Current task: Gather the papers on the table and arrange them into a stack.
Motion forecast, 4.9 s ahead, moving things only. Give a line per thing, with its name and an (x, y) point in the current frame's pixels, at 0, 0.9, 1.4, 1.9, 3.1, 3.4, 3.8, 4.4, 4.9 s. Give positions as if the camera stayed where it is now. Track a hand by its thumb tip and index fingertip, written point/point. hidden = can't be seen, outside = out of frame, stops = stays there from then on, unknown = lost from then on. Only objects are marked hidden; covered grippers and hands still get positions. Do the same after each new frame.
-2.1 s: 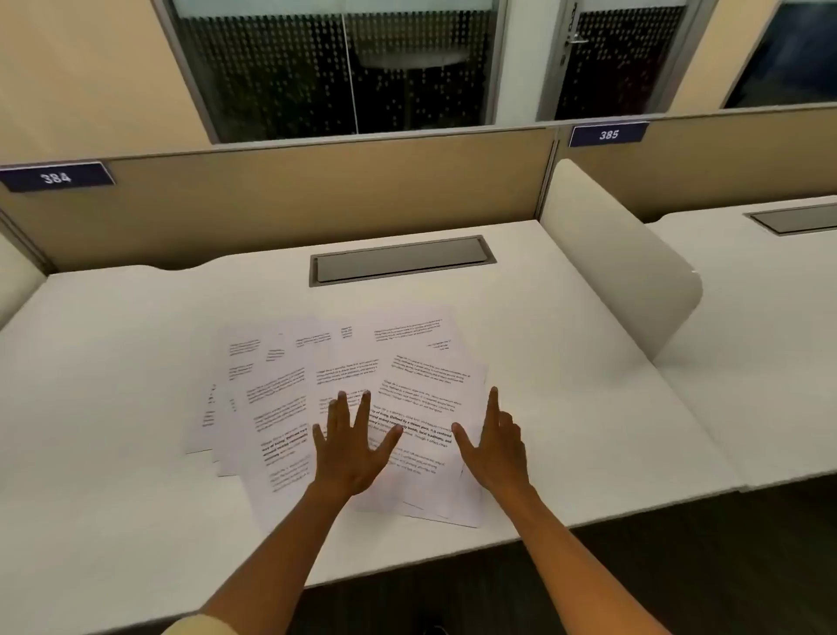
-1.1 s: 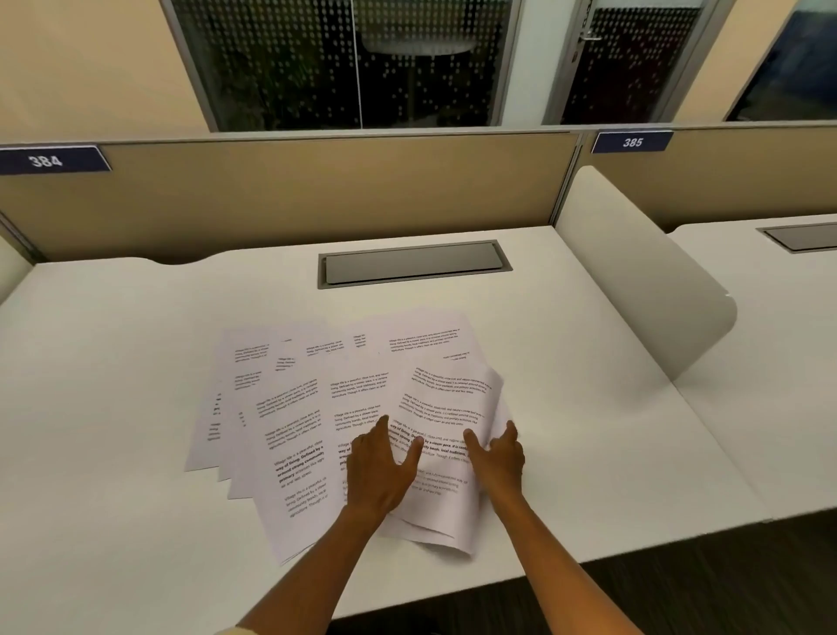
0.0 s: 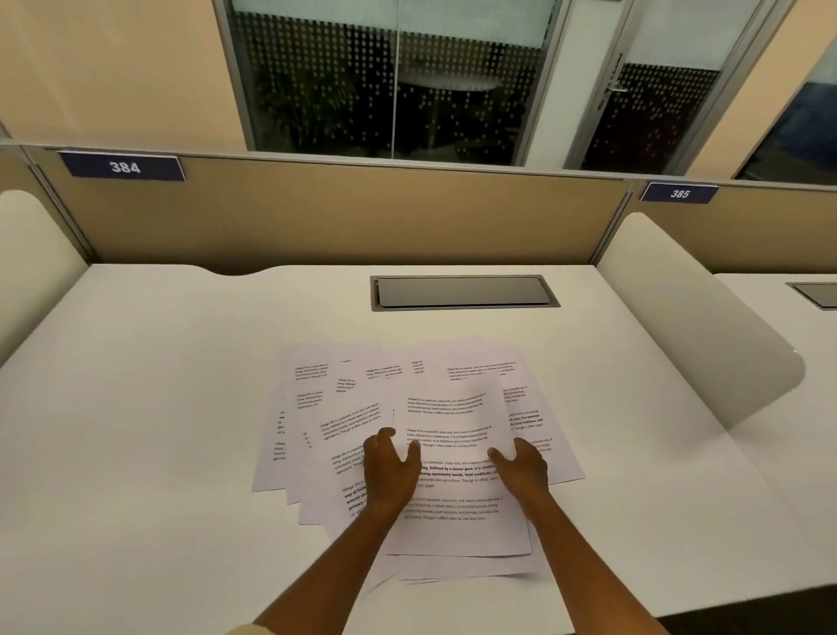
stack of printed white papers: (451, 461) (440, 467) (449, 447) (497, 426) (498, 424) (501, 420) (473, 414) (411, 452) (377, 469)
left hand: (417, 441)/(394, 430) (410, 428)/(384, 420) (407, 412)/(379, 407) (414, 417)/(390, 402) (468, 417)/(445, 395) (442, 412)/(419, 390) (370, 419)/(343, 405) (349, 440)/(323, 427) (335, 435)/(308, 429)
right hand: (490, 447)/(503, 442) (461, 444)/(489, 433) (480, 438)/(496, 428) (540, 415)/(548, 407) (525, 405)/(534, 403) (533, 403)/(536, 393) (513, 399)/(512, 388) (432, 422)/(437, 411) (399, 435)/(415, 423)

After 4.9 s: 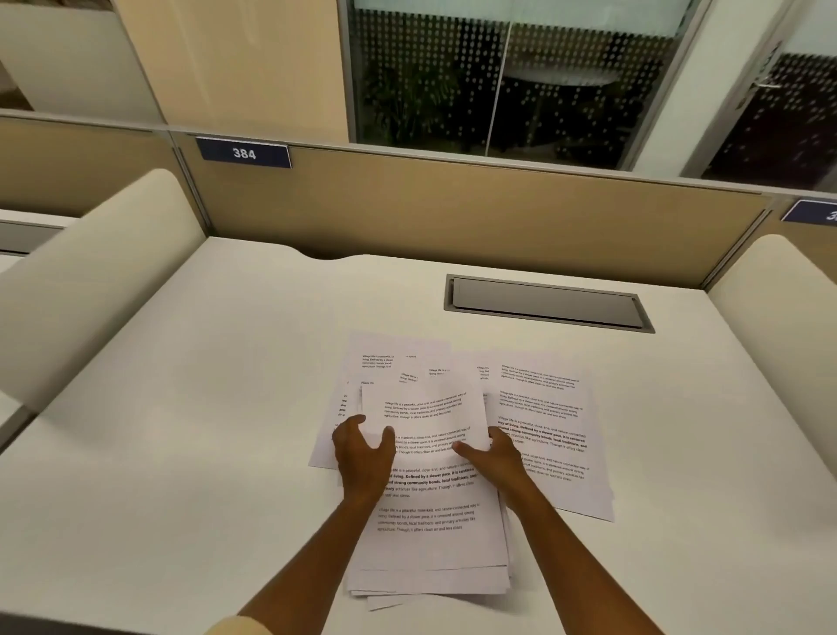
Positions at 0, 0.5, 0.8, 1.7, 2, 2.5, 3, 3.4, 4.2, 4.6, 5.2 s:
stack of printed white papers: (426, 471) (425, 479) (445, 470) (547, 449) (553, 439) (547, 433) (529, 431) (503, 435) (456, 431) (429, 431) (394, 421)
left hand: (391, 429)/(366, 418) (384, 427)/(351, 417) (404, 429)/(373, 418) (513, 429)/(500, 416) (524, 415)/(509, 408) (516, 402)/(501, 406) (480, 417)/(467, 414) (464, 420)/(447, 416) (349, 418)/(315, 411) (347, 431)/(325, 404) (354, 413)/(331, 397)
right hand: (453, 443)/(472, 433) (453, 466)/(471, 448) (478, 461)/(491, 444) (591, 450)/(592, 439) (586, 430)/(597, 426) (572, 416)/(587, 412) (570, 426)/(580, 418) (541, 425)/(555, 412) (502, 429)/(514, 418) (479, 431)/(509, 411) (430, 425)/(453, 412)

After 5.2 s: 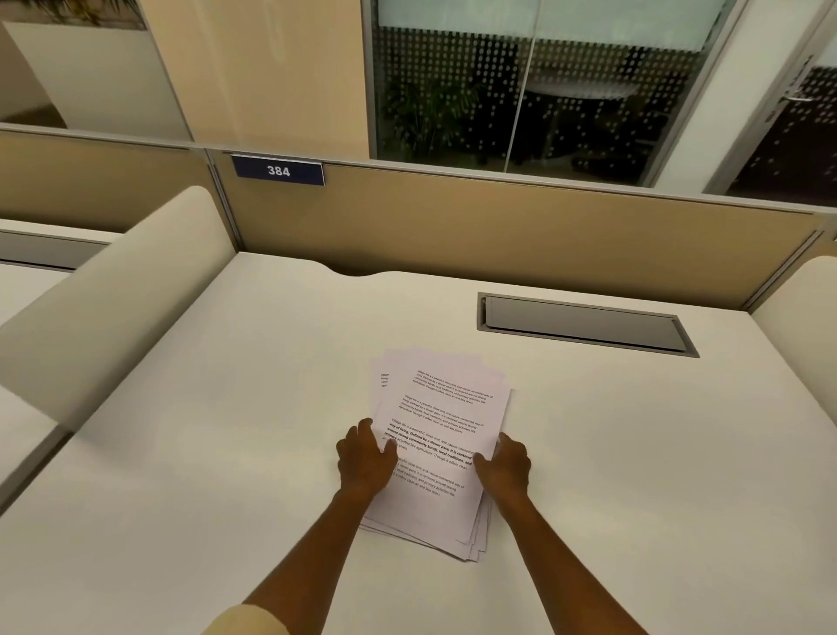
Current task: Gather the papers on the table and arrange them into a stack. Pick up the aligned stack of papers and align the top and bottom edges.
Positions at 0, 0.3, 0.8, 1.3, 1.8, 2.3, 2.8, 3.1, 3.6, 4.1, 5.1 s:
stack of printed white papers: (434, 449) (436, 448) (435, 446) (438, 451) (449, 456) (471, 448) (535, 392) (559, 368) (544, 376) (544, 390) (559, 398)
left hand: (394, 441)/(369, 423) (408, 433)/(377, 423) (405, 418)/(384, 426) (396, 443)/(383, 438) (418, 449)/(394, 444) (428, 447)/(423, 428) (494, 403)/(487, 377) (519, 375)/(509, 352) (492, 390)/(490, 367) (496, 381)/(484, 375) (510, 315)/(499, 341)
right hand: (472, 454)/(494, 440) (465, 441)/(501, 428) (478, 438)/(502, 429) (489, 453)/(488, 455) (497, 455)/(513, 436) (518, 456)/(526, 449) (578, 402)/(580, 386) (599, 386)/(606, 373) (589, 396)/(600, 379) (578, 404)/(595, 387) (644, 354)/(612, 369)

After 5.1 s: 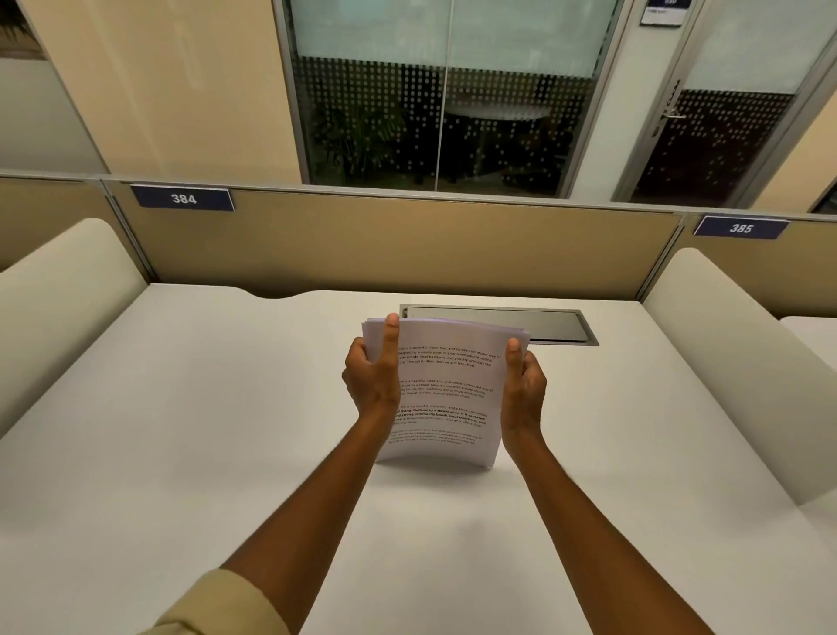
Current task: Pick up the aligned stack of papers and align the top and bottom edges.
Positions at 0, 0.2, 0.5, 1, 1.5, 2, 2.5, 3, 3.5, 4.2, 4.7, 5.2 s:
stack of printed white papers: (445, 393) (445, 393) (444, 394) (444, 392) (443, 391) (441, 388) (438, 391) (439, 403) (440, 403) (443, 361) (431, 379) (449, 395)
left hand: (388, 319)/(390, 346) (389, 311)/(388, 340) (385, 315)/(386, 336) (388, 314)/(391, 339) (390, 317)/(393, 342) (413, 348)/(398, 346) (401, 394)/(391, 376) (398, 414)/(392, 398) (396, 418)/(391, 397) (383, 361)/(392, 354) (396, 343)/(407, 342) (390, 352)/(370, 345)
right hand: (513, 344)/(495, 361) (521, 330)/(505, 364) (513, 328)/(504, 356) (511, 332)/(496, 355) (513, 327)/(490, 354) (490, 335)/(484, 351) (469, 404)/(485, 384) (467, 418)/(483, 396) (468, 419)/(484, 399) (500, 361)/(511, 350) (493, 367)/(498, 355) (510, 381)/(509, 374)

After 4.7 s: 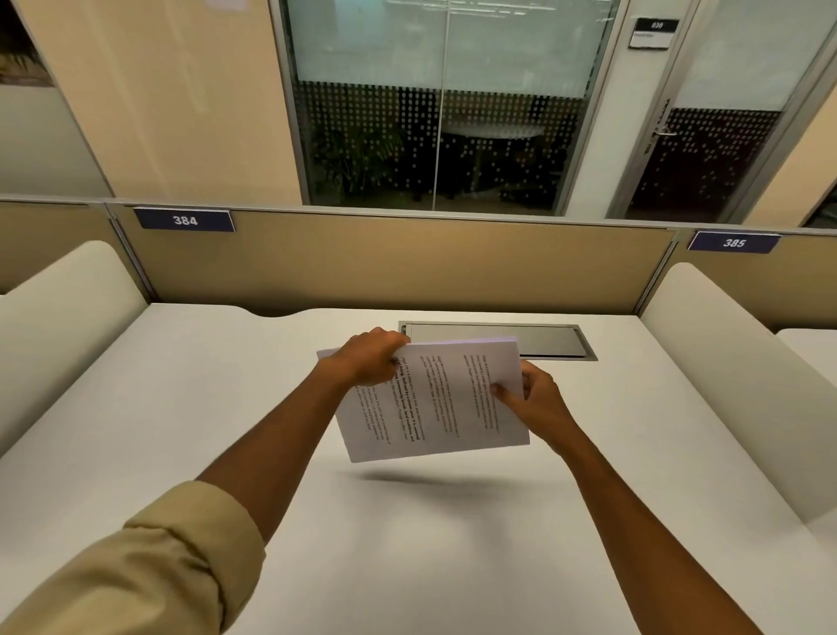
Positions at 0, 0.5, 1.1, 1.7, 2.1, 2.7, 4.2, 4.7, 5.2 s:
stack of printed white papers: (429, 398) (447, 414) (431, 424) (424, 427) (424, 430) (427, 395) (448, 390) (441, 404) (435, 393)
left hand: (394, 362)/(405, 361) (389, 371)/(369, 364) (362, 409)/(363, 402) (357, 437)/(353, 421) (355, 444)/(353, 426) (366, 375)/(364, 365) (395, 398)/(399, 389) (384, 417)/(390, 411) (372, 417)/(382, 412)
right hand: (491, 385)/(496, 373) (508, 399)/(508, 392) (495, 416)/(496, 405) (487, 441)/(491, 422) (486, 447)/(490, 427) (498, 422)/(505, 403) (489, 384)/(488, 374) (478, 406)/(481, 394) (477, 404)/(480, 388)

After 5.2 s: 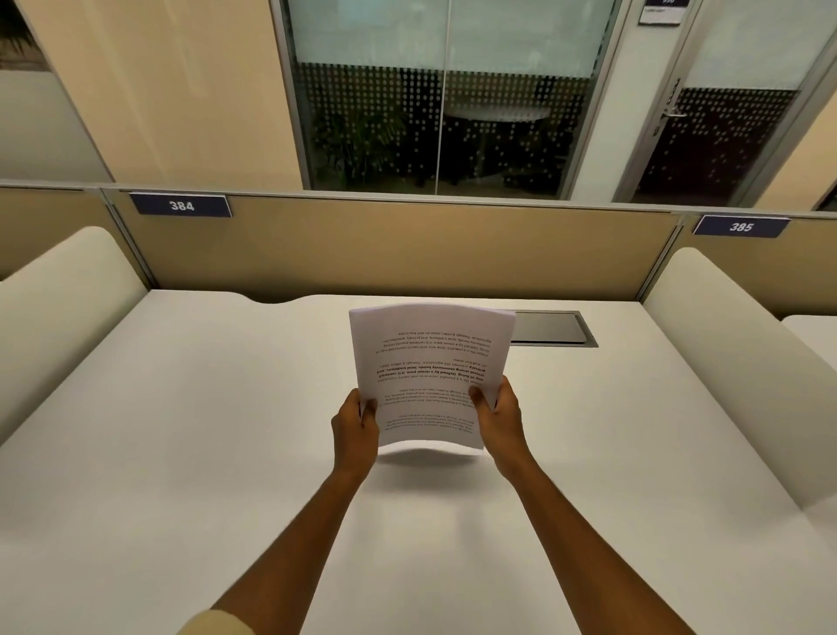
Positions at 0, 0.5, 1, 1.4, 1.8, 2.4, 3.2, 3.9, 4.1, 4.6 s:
stack of printed white papers: (430, 378) (431, 384) (428, 362) (432, 393) (444, 403) (434, 409) (426, 407) (430, 405) (427, 394) (431, 423)
left hand: (368, 402)/(377, 397) (368, 405)/(374, 405) (361, 330)/(364, 345) (391, 341)/(392, 353) (389, 360)/(370, 354) (359, 403)/(365, 396) (346, 420)/(350, 410) (347, 394)/(349, 395) (351, 361)/(353, 361) (379, 346)/(380, 348)
right hand: (472, 389)/(476, 373) (471, 396)/(475, 384) (503, 381)/(511, 372) (493, 393)/(491, 383) (500, 391)/(496, 385) (494, 402)/(492, 393) (490, 415)/(492, 398) (493, 414)/(495, 401) (505, 402)/(509, 386) (499, 436)/(492, 429)

